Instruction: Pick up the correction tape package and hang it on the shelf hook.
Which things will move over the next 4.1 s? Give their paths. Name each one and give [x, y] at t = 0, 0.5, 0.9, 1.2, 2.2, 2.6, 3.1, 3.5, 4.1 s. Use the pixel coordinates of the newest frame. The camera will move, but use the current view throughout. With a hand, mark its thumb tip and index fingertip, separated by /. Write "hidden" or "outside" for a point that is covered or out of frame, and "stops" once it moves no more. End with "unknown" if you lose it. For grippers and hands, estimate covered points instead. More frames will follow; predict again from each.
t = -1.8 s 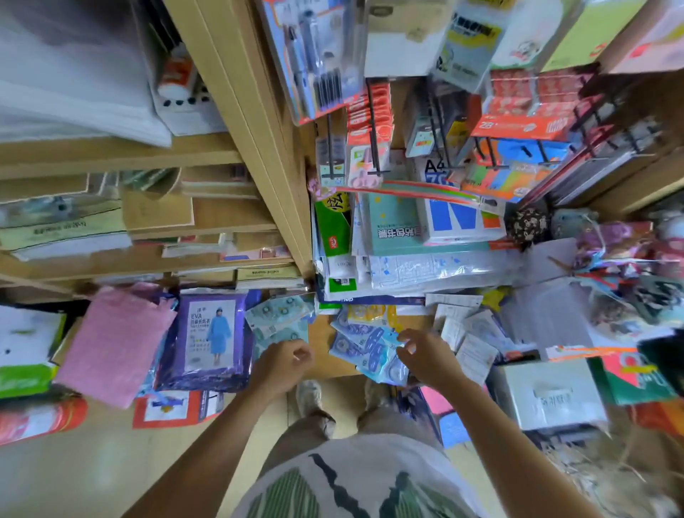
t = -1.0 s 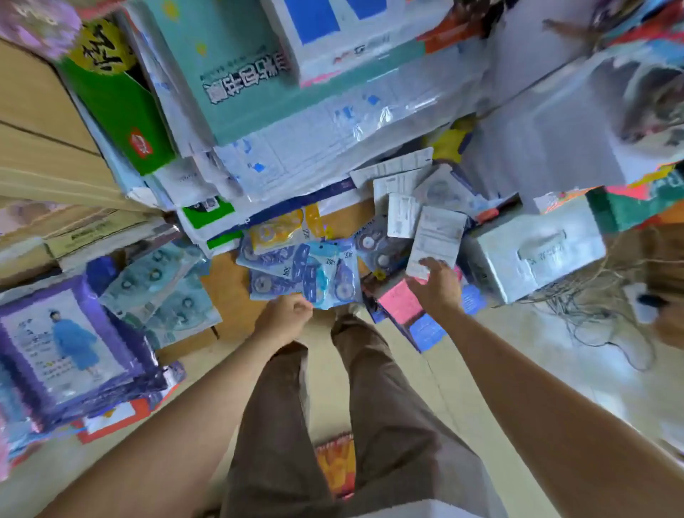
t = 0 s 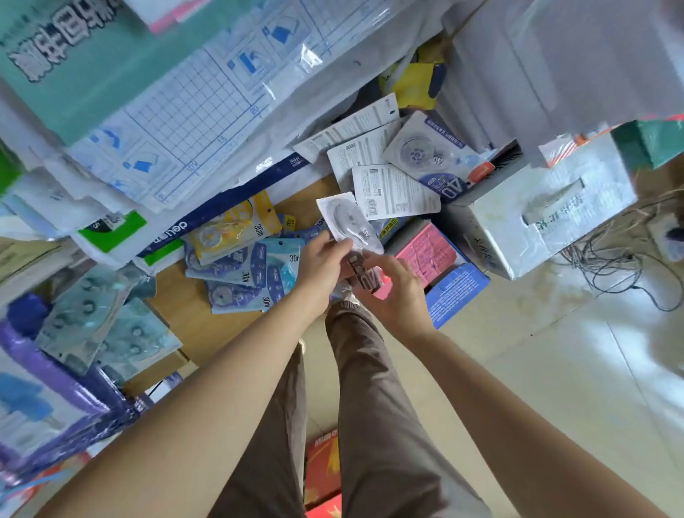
white 40m correction tape package: [352, 232] [277, 253] [268, 228] [265, 243] stops
white-backed correction tape package: [393, 192] [393, 192] [397, 203] [419, 240] [402, 227] [368, 209] stops
blue correction tape value pack: [348, 227] [348, 227] [348, 227] [368, 222] [350, 209] [288, 225] [301, 284] [292, 288] [234, 301]
teal three-roller tape package: [85, 315] [85, 315] [85, 315] [85, 315] [85, 315] [85, 315] [85, 315] [85, 315] [111, 301]
left hand: [352, 243]/[353, 236] [261, 255]/[264, 254] [306, 246]/[305, 225] [360, 264]/[340, 210] [341, 241]/[333, 212] [288, 263]/[269, 221] [313, 334]/[280, 289] [217, 322]/[200, 299] [140, 341]/[106, 320]
right hand: [356, 291]/[365, 267] [366, 226]/[365, 231] [386, 232]/[390, 235] [427, 279]/[424, 277] [423, 256]/[417, 253] [384, 261]/[380, 236] [300, 294]/[308, 277] [293, 295]/[302, 282] [245, 310]/[251, 302]

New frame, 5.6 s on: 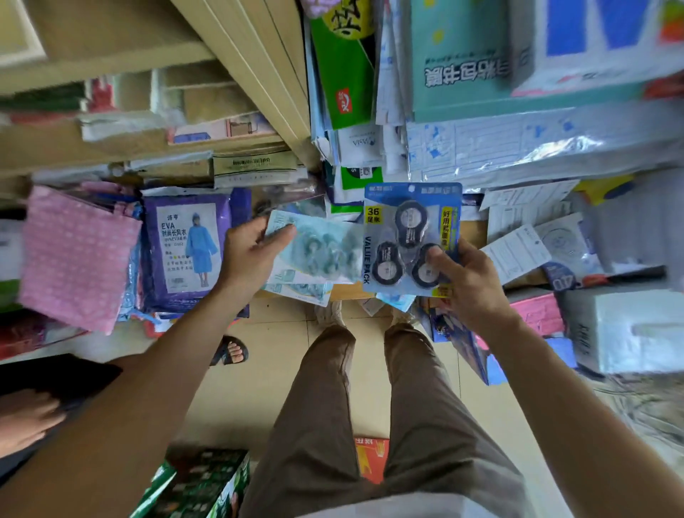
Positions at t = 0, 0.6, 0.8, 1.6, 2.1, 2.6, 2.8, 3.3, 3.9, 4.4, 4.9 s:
blue correction tape value pack: [410, 239] [554, 157] outside hidden hidden hidden hidden hidden hidden hidden hidden
teal three-roller tape package: [317, 249] [410, 238] [515, 128] hidden hidden hidden hidden hidden hidden hidden hidden
left hand: [294, 227]/[294, 226] [350, 175]/[370, 155] [392, 82]/[372, 81] unknown
right hand: [430, 251]/[423, 246] [631, 197]/[586, 160] outside unknown

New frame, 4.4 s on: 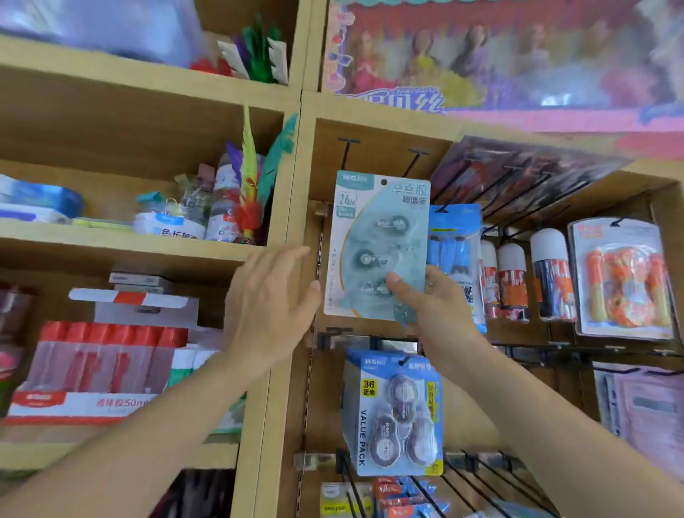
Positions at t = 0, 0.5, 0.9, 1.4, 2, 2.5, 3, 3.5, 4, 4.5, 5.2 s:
teal three-roller tape package: [377, 248] [358, 223] [361, 234] [363, 217] [357, 220] [356, 230] [338, 230] [333, 241] [338, 253] [338, 253] hidden
left hand: [313, 279]/[305, 249] [303, 278]/[297, 226] [302, 278]/[298, 229] [301, 280]/[299, 231] [302, 282]/[300, 232] [300, 281]/[298, 232] [299, 280]/[296, 232] [300, 280]/[296, 230] [301, 277]/[295, 238] [321, 517]/[323, 503] unknown
right hand: [389, 276]/[392, 267] [368, 235]/[378, 227] [369, 243]/[377, 236] [374, 229]/[384, 217] [366, 230]/[379, 219] [366, 235]/[375, 228] [335, 257]/[343, 218] [324, 260]/[331, 228] [353, 280]/[350, 268] [374, 491]/[368, 475] unknown

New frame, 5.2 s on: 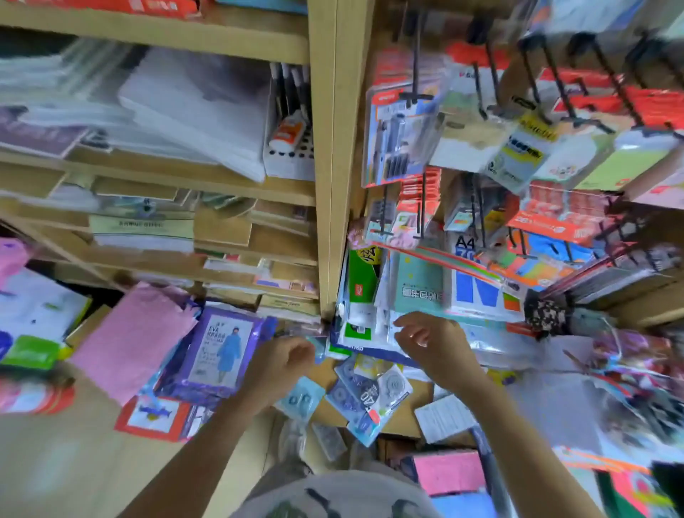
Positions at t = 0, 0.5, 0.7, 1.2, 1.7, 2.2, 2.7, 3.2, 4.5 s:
purple 30m correction tape package: [329, 441] [329, 441] [329, 441] [329, 441] [329, 441] [325, 439] [282, 478] [273, 461] [266, 447]
left hand: [316, 356]/[315, 359] [303, 483]/[302, 492] [292, 494]/[293, 500] [276, 499]/[278, 500] [288, 500]/[291, 497] [287, 495]/[290, 491] [280, 472]/[279, 476] [265, 460]/[264, 457] [273, 458]/[268, 455]
right hand: [401, 338]/[395, 332] [380, 445]/[375, 440] [360, 468]/[358, 464] [322, 468]/[328, 463] [318, 464]/[341, 437] [327, 454]/[331, 444] [308, 479]/[299, 470] [306, 466]/[309, 443] [319, 396]/[325, 391]

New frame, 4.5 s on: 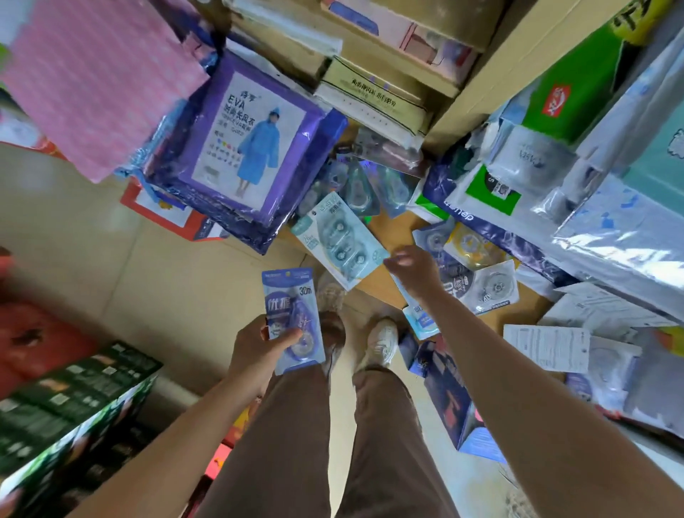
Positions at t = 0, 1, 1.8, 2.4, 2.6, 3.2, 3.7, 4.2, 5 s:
teal three-roller tape package: [340, 240] [344, 246] outside hidden hidden hidden hidden hidden hidden
purple 30m correction tape package: [293, 319] [277, 301] [488, 218] hidden hidden hidden hidden hidden hidden
left hand: [300, 332]/[293, 328] [283, 316]/[275, 313] [482, 330]/[422, 284] unknown
right hand: [382, 263]/[392, 259] [358, 259]/[375, 244] outside unknown

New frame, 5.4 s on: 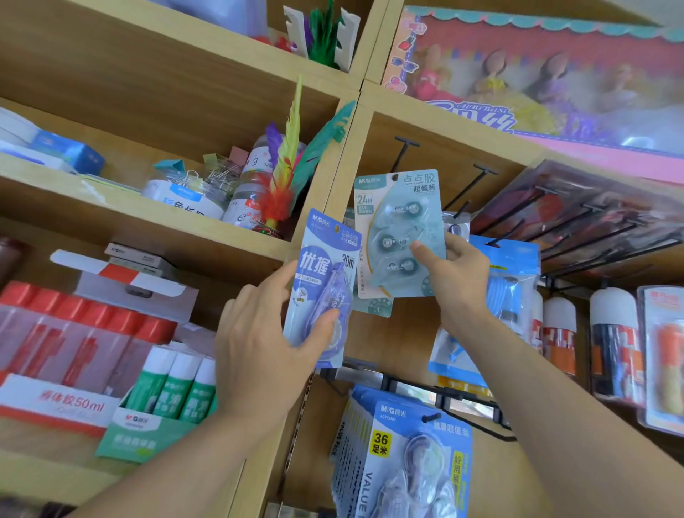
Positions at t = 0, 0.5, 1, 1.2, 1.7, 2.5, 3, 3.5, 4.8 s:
teal three-roller tape package: [400, 235] [387, 257] [382, 266] [382, 266] [382, 266] [382, 266] [382, 266] [382, 266] hidden
purple 30m correction tape package: [323, 288] [323, 287] [330, 286] [364, 278] [533, 393] outside outside [483, 479] hidden
left hand: [329, 309]/[297, 267] [331, 309]/[299, 267] [334, 308]/[304, 264] [344, 319]/[320, 276] [333, 365]/[331, 309] outside outside outside unknown
right hand: [417, 242]/[421, 233] [392, 255]/[405, 251] [353, 293]/[344, 283] [373, 300]/[376, 284] [558, 396]/[546, 367] outside/[559, 493] [563, 511]/[564, 472] [504, 475]/[503, 454] unknown

